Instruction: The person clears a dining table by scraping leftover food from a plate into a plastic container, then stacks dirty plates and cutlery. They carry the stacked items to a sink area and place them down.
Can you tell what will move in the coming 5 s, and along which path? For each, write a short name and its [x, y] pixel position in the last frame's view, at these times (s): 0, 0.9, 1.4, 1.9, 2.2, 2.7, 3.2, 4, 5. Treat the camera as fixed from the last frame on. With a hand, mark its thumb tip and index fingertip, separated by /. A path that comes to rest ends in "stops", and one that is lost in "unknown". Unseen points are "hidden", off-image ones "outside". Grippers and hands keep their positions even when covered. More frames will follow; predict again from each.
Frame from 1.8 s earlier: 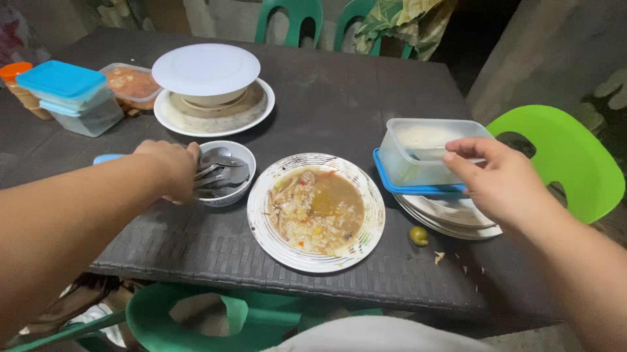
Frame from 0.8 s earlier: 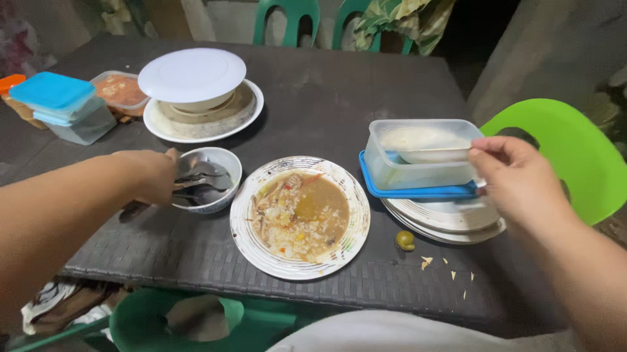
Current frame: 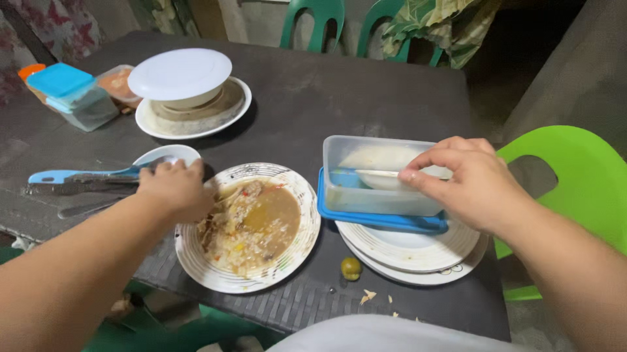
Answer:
clear plastic container with blue lid underneath and saucer inside: [382, 180] [382, 180] [382, 180] [382, 180] [398, 187] [381, 185] [392, 162] [396, 165] [383, 166]
left hand: [213, 194]/[197, 158] [212, 201]/[199, 197] [211, 207]/[184, 209] [304, 142]/[279, 139] [348, 172]/[317, 182] [343, 175]/[326, 173] [335, 163]/[349, 165] [333, 167]/[352, 173] [307, 126]/[337, 149]
right hand: [406, 181]/[415, 173] [407, 184]/[407, 173] [400, 181]/[399, 168] [328, 204]/[317, 182] [419, 127]/[436, 106] [441, 163]/[430, 183] [472, 125]/[440, 149] [471, 120]/[439, 148] [459, 123]/[425, 146]

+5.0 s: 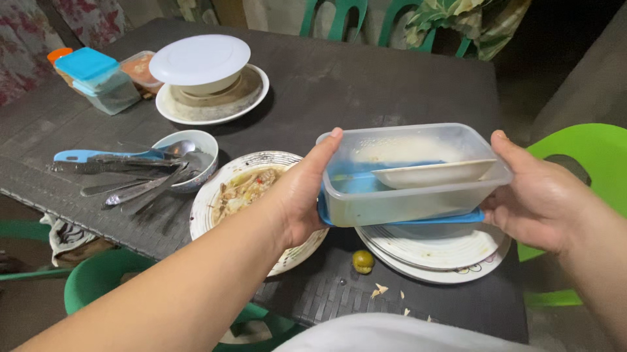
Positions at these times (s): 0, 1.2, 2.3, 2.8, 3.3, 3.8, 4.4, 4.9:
clear plastic container with blue lid underneath and saucer inside: [411, 176] [247, 190] outside outside outside outside outside outside
left hand: [335, 130]/[363, 155] [149, 144]/[221, 169] outside outside outside outside outside outside
right hand: [498, 136]/[457, 158] [341, 119]/[317, 150] outside outside outside outside outside outside

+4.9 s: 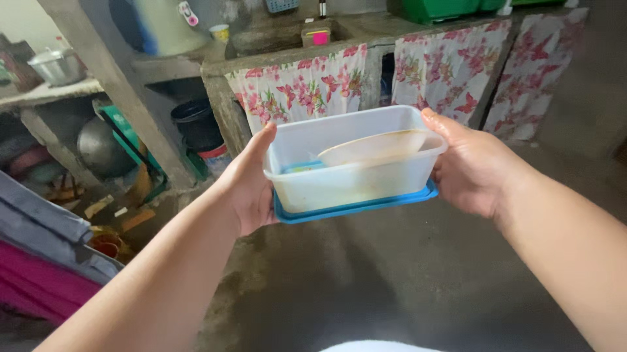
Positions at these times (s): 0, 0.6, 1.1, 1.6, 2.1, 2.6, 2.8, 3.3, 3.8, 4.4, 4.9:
clear plastic container with blue lid underneath and saucer inside: [353, 163] [270, 28] outside outside outside outside outside [290, 2] [304, 12] [311, 22] [302, 2]
left hand: [273, 121]/[311, 150] [267, 66]/[293, 91] [263, 34]/[280, 56] [273, 8]/[288, 28] [278, 6]/[287, 23] [281, 16]/[285, 32] [278, 24]/[282, 40] [281, 32]/[285, 44] [302, 46]/[307, 57] [308, 50]/[313, 57] [312, 37]/[305, 44]
right hand: [426, 110]/[396, 127] [368, 65]/[355, 82] [340, 33]/[332, 45] [335, 5]/[328, 15] [330, 5]/[326, 15] [322, 18]/[319, 25] [320, 26]/[318, 34] [322, 37]/[317, 46] [337, 43]/[334, 52] [351, 60]/[352, 59] [337, 28]/[341, 31]

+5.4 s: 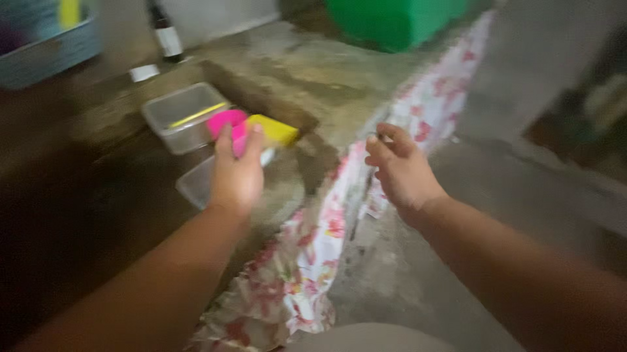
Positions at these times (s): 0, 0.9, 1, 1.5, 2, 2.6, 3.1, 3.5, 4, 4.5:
left hand: [259, 133]/[238, 125] outside outside outside outside unknown
right hand: [373, 142]/[380, 130] outside outside outside unknown

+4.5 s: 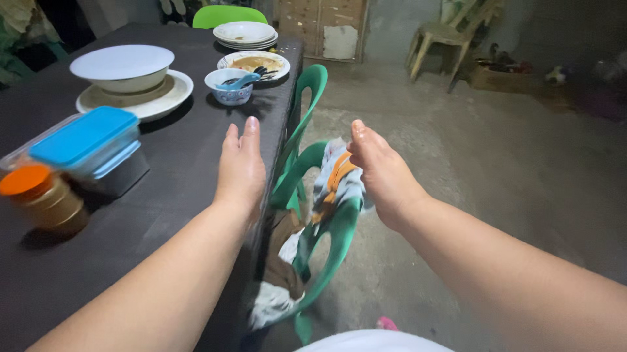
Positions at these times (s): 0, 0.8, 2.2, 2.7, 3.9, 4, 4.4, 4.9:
stack of dirty white plates: [245, 34] [245, 34] [245, 34] [245, 34] [237, 35] [237, 37] [238, 40] [237, 44]
left hand: [250, 121]/[234, 126] [318, 56]/[287, 77] outside/[250, 10] outside/[239, 7] [217, 25]/[204, 32] [215, 29]/[205, 33] [217, 31]/[216, 39] [214, 37]/[215, 43]
right hand: [360, 127]/[352, 133] [401, 43]/[383, 62] outside outside [252, 13]/[252, 19] [252, 13]/[251, 19] [253, 15]/[248, 17] [253, 20]/[252, 27]

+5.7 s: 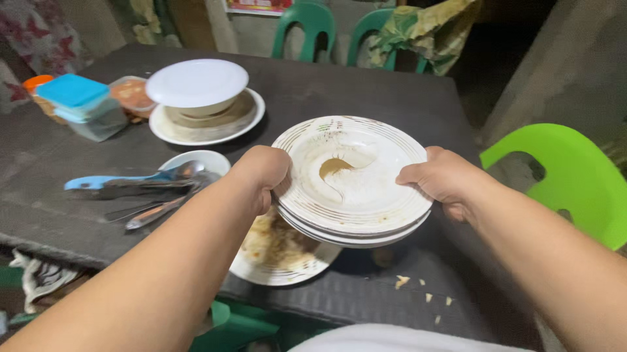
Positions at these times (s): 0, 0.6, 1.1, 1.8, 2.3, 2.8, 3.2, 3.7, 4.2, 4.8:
stack of dirty white plates: [351, 179] [285, 179] [178, 190] outside outside outside [11, 178] [45, 162] [94, 145] [168, 137]
left hand: [285, 166]/[295, 171] [219, 161]/[228, 168] [94, 189]/[105, 189] outside outside outside outside outside [22, 135]/[38, 143] [106, 121]/[116, 131]
right hand: [398, 176]/[394, 172] [334, 177]/[336, 168] [229, 186]/[248, 173] [9, 204]/[50, 191] outside/[35, 187] [24, 167]/[61, 159] [61, 155]/[93, 149] [85, 147]/[114, 138] [119, 135]/[149, 128] [186, 128]/[205, 126]

